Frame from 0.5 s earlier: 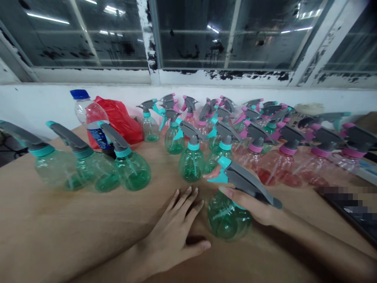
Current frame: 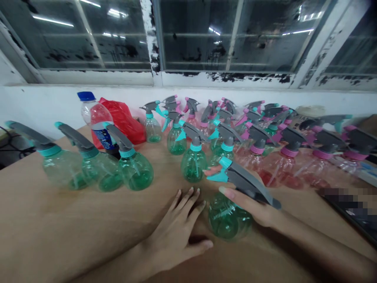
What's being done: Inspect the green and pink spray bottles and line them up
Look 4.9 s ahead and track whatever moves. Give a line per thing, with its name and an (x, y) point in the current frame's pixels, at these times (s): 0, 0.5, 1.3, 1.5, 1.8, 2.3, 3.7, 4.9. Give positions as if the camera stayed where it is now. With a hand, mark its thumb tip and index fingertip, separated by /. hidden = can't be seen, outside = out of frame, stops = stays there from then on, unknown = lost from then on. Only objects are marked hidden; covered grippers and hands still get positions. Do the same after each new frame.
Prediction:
green spray bottle: (232, 204) (187, 204) (167, 167) (165, 164) (164, 160) stops
green spray bottle: (194, 156) (194, 156) (194, 156) (194, 156) (194, 156) (193, 158) (290, 242) (241, 192)
left hand: (212, 247)/(207, 204) (203, 234)/(185, 197) (165, 195)/(147, 170) (163, 192)/(150, 169) (156, 197)/(152, 181) (169, 204)/(167, 191) (239, 267)/(233, 203) (201, 199)/(198, 178)
right hand: (219, 191)/(210, 175) (176, 187)/(169, 173) (159, 175)/(170, 159) (158, 173)/(169, 155) (197, 164)/(203, 164) (187, 164)/(202, 150) (272, 211)/(260, 199) (230, 174)/(224, 165)

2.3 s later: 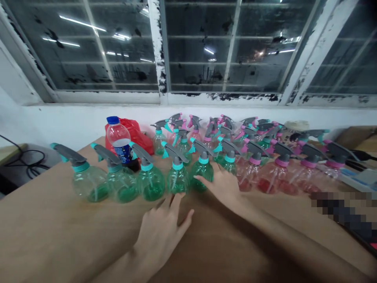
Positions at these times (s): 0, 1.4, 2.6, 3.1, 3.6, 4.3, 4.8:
green spray bottle: (202, 169) (288, 232) (247, 196) stops
left hand: (185, 210)/(183, 199) (250, 265)/(240, 209) (211, 207)/(206, 187) (216, 216)/(211, 192) unknown
right hand: (198, 174)/(209, 162) (272, 210)/(262, 201) (237, 182)/(231, 175) (236, 183)/(232, 180) (239, 184)/(233, 178) (238, 185)/(232, 176) (238, 182)/(233, 181)

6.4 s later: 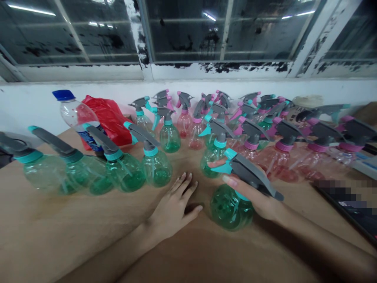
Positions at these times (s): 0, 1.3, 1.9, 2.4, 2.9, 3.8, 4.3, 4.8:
green spray bottle: (234, 195) (234, 196) (237, 197) (199, 176) (183, 158) (186, 155) stops
green spray bottle: (216, 152) (216, 152) (216, 152) (216, 152) (216, 152) (217, 154) (234, 231) (260, 239)
left hand: (201, 207)/(197, 182) (200, 207)/(197, 184) (202, 207)/(198, 185) (180, 256)/(183, 219) (178, 263)/(181, 224) (192, 259)/(201, 239) (231, 266)/(219, 209) outside/(241, 208)
right hand: (222, 180)/(215, 168) (225, 183)/(216, 168) (239, 214)/(244, 175) (198, 187)/(207, 165) (178, 166)/(190, 147) (209, 161)/(224, 148) (235, 269)/(250, 217) (257, 223)/(247, 206)

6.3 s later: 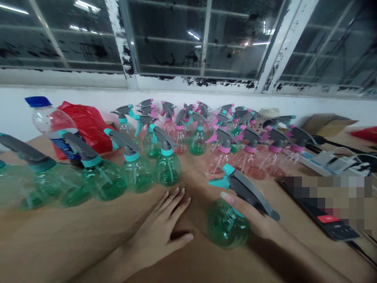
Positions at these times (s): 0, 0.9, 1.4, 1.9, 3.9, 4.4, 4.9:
right hand: (221, 196)/(213, 181) (218, 194)/(216, 171) (220, 192)/(214, 185) (218, 192)/(212, 178) (219, 196)/(215, 204) (218, 196)/(219, 198) (219, 210)/(222, 200)

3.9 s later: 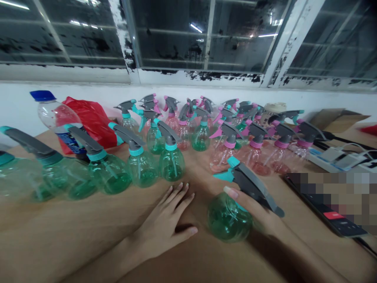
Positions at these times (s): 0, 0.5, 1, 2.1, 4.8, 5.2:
green spray bottle: (233, 205) (232, 206) (233, 207) (196, 155) stops
pink spray bottle: (225, 153) (225, 153) (225, 153) (225, 153) (221, 205) (219, 199)
left hand: (197, 229)/(195, 194) (197, 230)/(194, 196) (197, 230)/(194, 196) (197, 230)/(190, 201) (197, 240)/(198, 195) (195, 237)/(198, 197)
right hand: (225, 189)/(220, 198) (224, 190)/(224, 193) (224, 204)/(227, 194) (193, 158)/(204, 143) (214, 183)/(217, 188) (208, 181)/(205, 176)

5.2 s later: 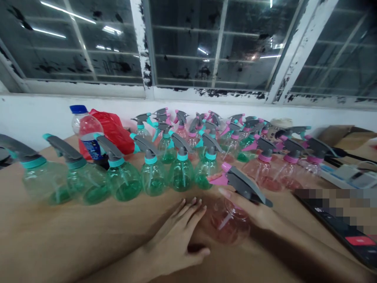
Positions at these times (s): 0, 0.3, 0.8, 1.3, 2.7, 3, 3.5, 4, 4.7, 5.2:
pink spray bottle: (232, 210) (225, 204) (226, 202) (231, 203) stops
left hand: (205, 252)/(208, 208) (204, 241)/(203, 211) (203, 238)/(202, 212) stops
right hand: (221, 191)/(218, 186) (216, 189)/(216, 185) (216, 188)/(210, 181) (221, 187)/(220, 190) (220, 187)/(220, 189) (219, 187)/(218, 182) (220, 187)/(221, 185) (219, 186)/(218, 184) (220, 188)/(217, 181) (220, 187)/(214, 182)

